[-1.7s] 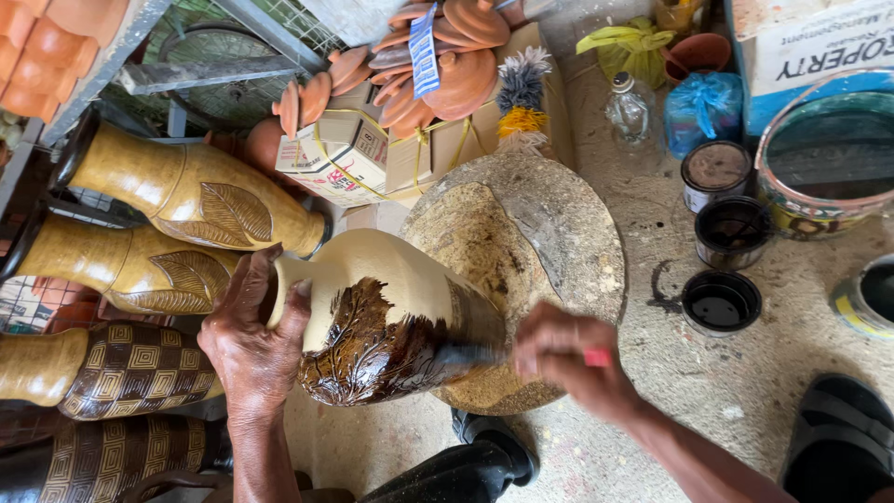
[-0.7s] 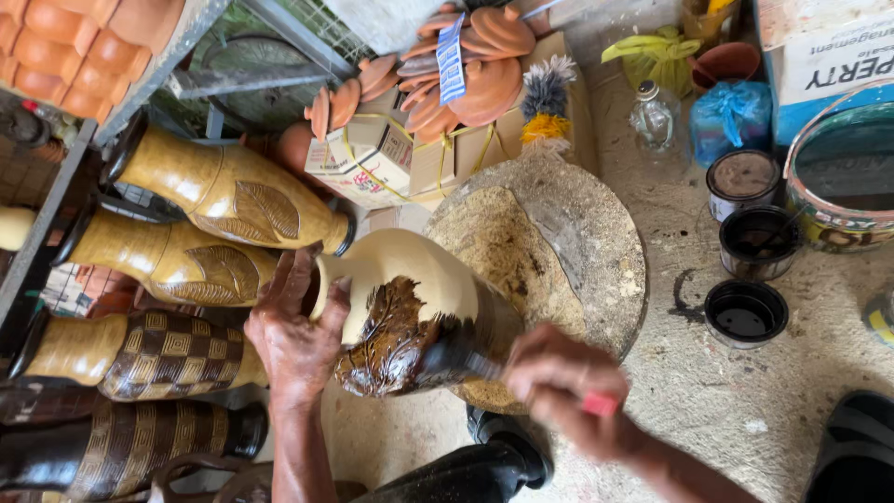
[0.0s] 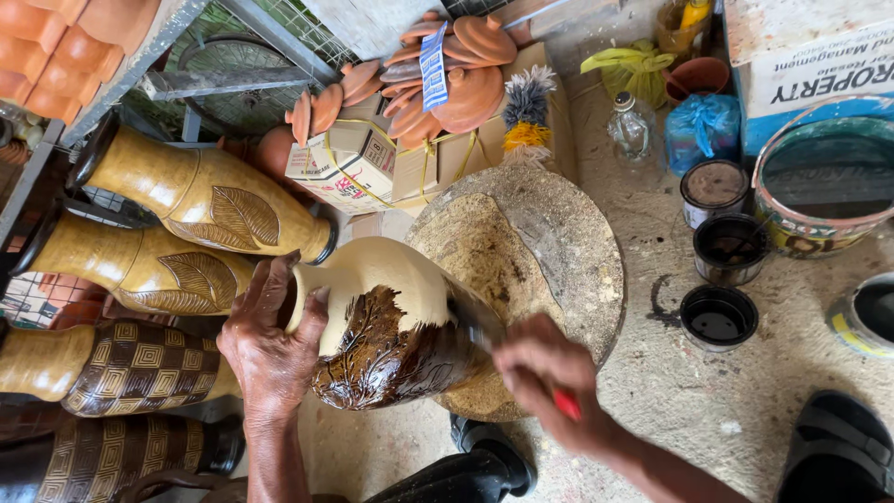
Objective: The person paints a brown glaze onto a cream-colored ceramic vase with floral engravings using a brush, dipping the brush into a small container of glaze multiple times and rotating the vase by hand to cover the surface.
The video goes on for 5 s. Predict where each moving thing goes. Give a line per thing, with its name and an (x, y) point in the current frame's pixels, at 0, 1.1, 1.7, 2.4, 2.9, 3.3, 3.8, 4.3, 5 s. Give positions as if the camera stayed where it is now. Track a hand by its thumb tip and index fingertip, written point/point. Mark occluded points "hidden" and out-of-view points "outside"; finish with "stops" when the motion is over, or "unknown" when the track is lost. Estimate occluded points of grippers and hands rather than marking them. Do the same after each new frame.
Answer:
cream ceramic vase with floral engravings and brown glaze: (391, 324) (379, 316) (387, 310) (390, 307) (390, 310) (398, 307) (387, 311) (388, 313) (395, 314)
paintbrush with red-tipped handle: (514, 361) (404, 474) (532, 331) (513, 374) (519, 391) (506, 388) (460, 340) (444, 326) (509, 249)
left hand: (325, 290)/(295, 256) (351, 271)/(320, 231) (346, 248)/(312, 219) (332, 246)/(311, 223) (332, 244)/(310, 223) (347, 239)/(323, 217) (342, 242)/(318, 218) (342, 240)/(318, 222) (346, 249)/(321, 226)
right hand: (509, 367)/(502, 372) (410, 491)/(407, 487) (558, 321)/(531, 329) (516, 377)/(500, 383) (526, 377)/(519, 372) (529, 377)/(500, 379) (471, 327)/(449, 338) (450, 303)/(444, 319) (518, 242)/(502, 246)

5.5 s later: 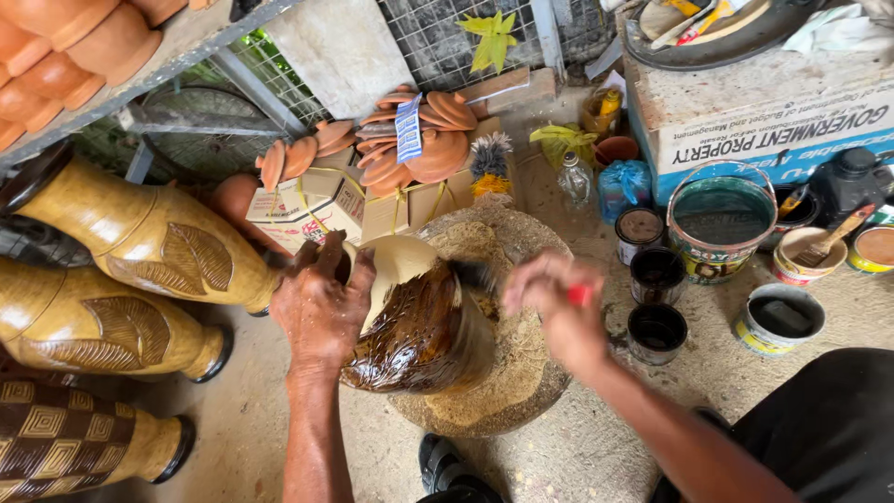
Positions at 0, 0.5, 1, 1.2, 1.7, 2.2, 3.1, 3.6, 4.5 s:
cream ceramic vase with floral engravings and brown glaze: (411, 316) (417, 318) (424, 306) (438, 306) (433, 305) (419, 297) (415, 303) (417, 312) (434, 293)
paintbrush with red-tipped handle: (517, 285) (510, 308) (649, 275) (659, 280) (642, 270) (440, 376) (440, 358) (476, 311) (519, 327)
left hand: (367, 254)/(341, 233) (366, 251)/(340, 234) (370, 218)/(343, 237) (407, 242)/(365, 240) (383, 237)/(355, 253) (328, 230)/(338, 235) (324, 231)/(340, 236) (358, 242)/(341, 231) (396, 204)/(362, 234)
right hand: (524, 288)/(518, 294) (516, 305)/(511, 311) (672, 262)/(669, 267) (675, 268)/(674, 273) (657, 252)/(658, 255) (440, 363)/(438, 377) (448, 371)/(445, 381) (478, 287)/(477, 301) (513, 302)/(505, 310)

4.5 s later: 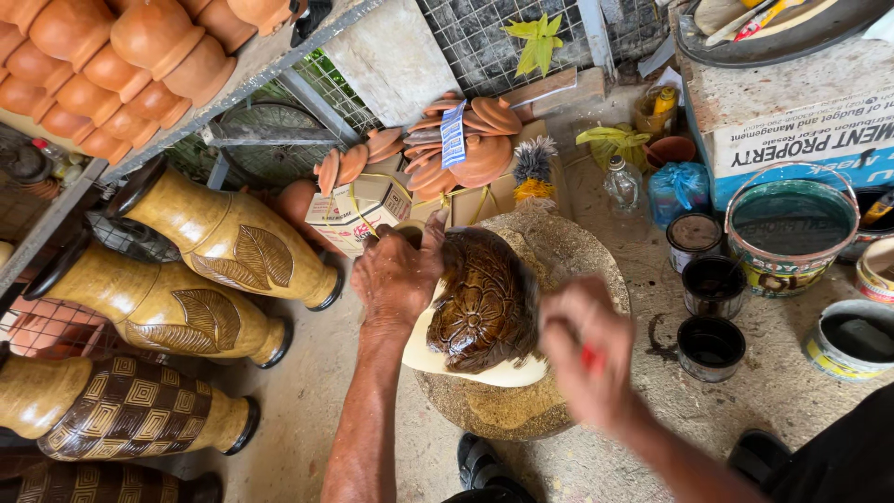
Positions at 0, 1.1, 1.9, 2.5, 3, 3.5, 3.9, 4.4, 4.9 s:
cream ceramic vase with floral engravings and brown glaze: (472, 305) (466, 294) (485, 311) (490, 303) (490, 305) (494, 311) (493, 314) (491, 313) (481, 311)
paintbrush with red-tipped handle: (556, 344) (477, 361) (704, 306) (526, 420) (547, 409) (674, 299) (568, 257) (551, 276) (532, 336)
left hand: (439, 218)/(406, 245) (394, 218)/(398, 212) (454, 257)/(419, 229) (451, 223)/(425, 231) (456, 226)/(425, 235) (450, 229)/(410, 236) (456, 223)/(420, 240) (445, 217)/(427, 237) (467, 230)/(433, 231)
right hand: (550, 318)/(542, 326) (489, 352)/(481, 361) (716, 284)/(708, 284) (529, 422)/(529, 438) (559, 415)/(545, 432) (683, 293)/(680, 290) (566, 258)/(551, 266) (552, 276)/(542, 291) (535, 328)/(533, 340)

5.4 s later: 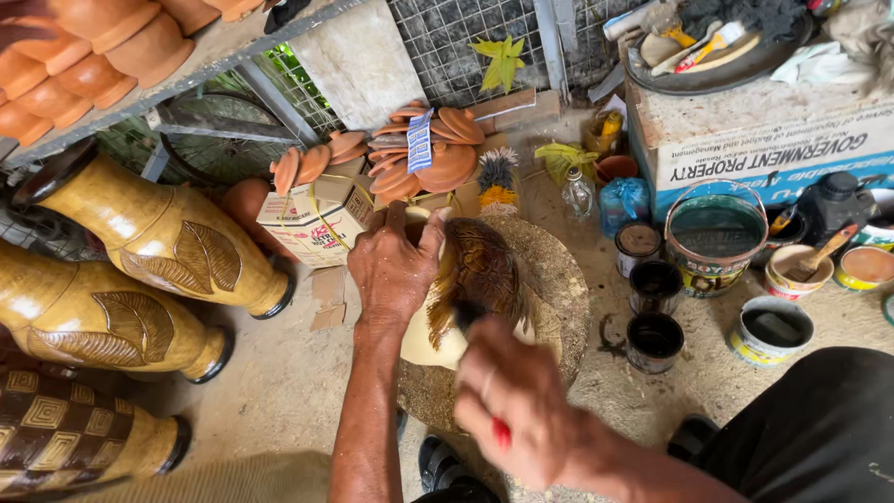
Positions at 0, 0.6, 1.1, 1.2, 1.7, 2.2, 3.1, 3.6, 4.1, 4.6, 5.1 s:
cream ceramic vase with floral engravings and brown glaze: (464, 289) (466, 292) (476, 293) (475, 296) (479, 300) (467, 291) (455, 291) (444, 296) (437, 310) stops
paintbrush with red-tipped handle: (482, 366) (532, 381) (561, 374) (619, 339) (637, 323) (531, 383) (538, 385) (554, 354) (569, 293) (548, 279) (556, 295)
left hand: (441, 213)/(409, 216) (443, 213)/(413, 219) (451, 224)/(410, 212) (456, 235)/(404, 214) (435, 233)/(403, 222) (416, 209)/(390, 205) (395, 204)/(367, 196) (378, 215)/(361, 208) (358, 241)/(330, 226) stops
right hand: (485, 368)/(498, 390) (548, 385)/(526, 398) (572, 366)/(562, 378) (632, 333)/(624, 348) (654, 320)/(653, 311) (529, 392)/(528, 400) (541, 389)/(544, 400) (555, 355)/(549, 362) (574, 294)/(568, 302) (557, 286)/(551, 296) (557, 311)/(550, 316)

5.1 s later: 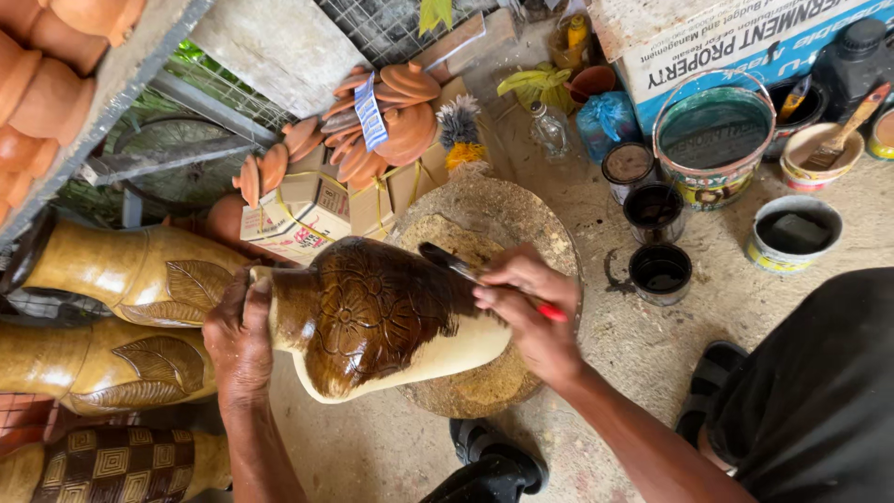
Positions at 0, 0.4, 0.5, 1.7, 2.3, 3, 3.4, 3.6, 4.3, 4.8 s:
cream ceramic vase with floral engravings and brown glaze: (380, 317) (373, 316) (378, 323) (369, 330) (373, 331) (369, 333) (366, 335) (369, 336) (356, 340) (358, 342)
paintbrush with red-tipped handle: (487, 281) (482, 345) (500, 313) (508, 348) (470, 268) (483, 395) (504, 384) (525, 305) (518, 377) (521, 394)
left hand: (265, 278)/(245, 265) (260, 280)/(248, 266) (263, 284)/(248, 269) (251, 302)/(241, 278) (251, 309)/(239, 285) (245, 312)/(230, 291) (244, 313)/(232, 289) (247, 314)/(235, 292) (233, 315)/(227, 294) (231, 319)/(233, 295)
right hand: (493, 297)/(485, 306) (494, 352)/(490, 367) (501, 307)/(490, 315) (514, 347)/(509, 355) (476, 278)/(474, 282) (487, 383)/(493, 394) (507, 375)/(506, 382) (524, 313)/(520, 319) (518, 372)/(517, 379) (524, 390)/(526, 398)

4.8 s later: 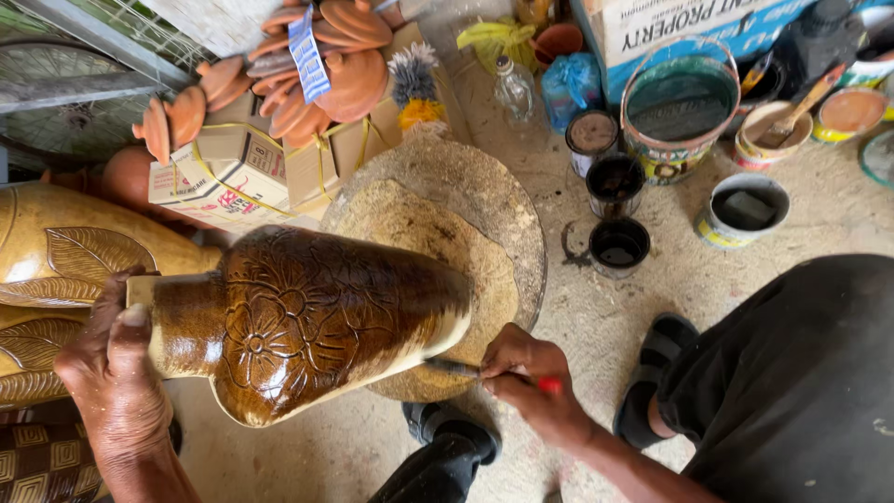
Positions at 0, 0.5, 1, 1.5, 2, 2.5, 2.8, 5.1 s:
paintbrush with red-tipped handle: (489, 374) (491, 372) (522, 331) (532, 308) (468, 354) (507, 331) (471, 318) (630, 244)
left hand: (139, 300)/(144, 268) (140, 300)/(137, 268) (152, 300)/(147, 267) (143, 296)/(150, 268) (156, 304)/(151, 275) (139, 309)/(132, 282) (142, 306)/(147, 284) unknown
right hand: (492, 370)/(495, 378) (495, 375)/(488, 369) (519, 331)/(514, 337) (530, 305)/(525, 307) (463, 358)/(475, 354) (477, 354)/(482, 362) (468, 321)/(468, 332) (631, 243)/(634, 237)

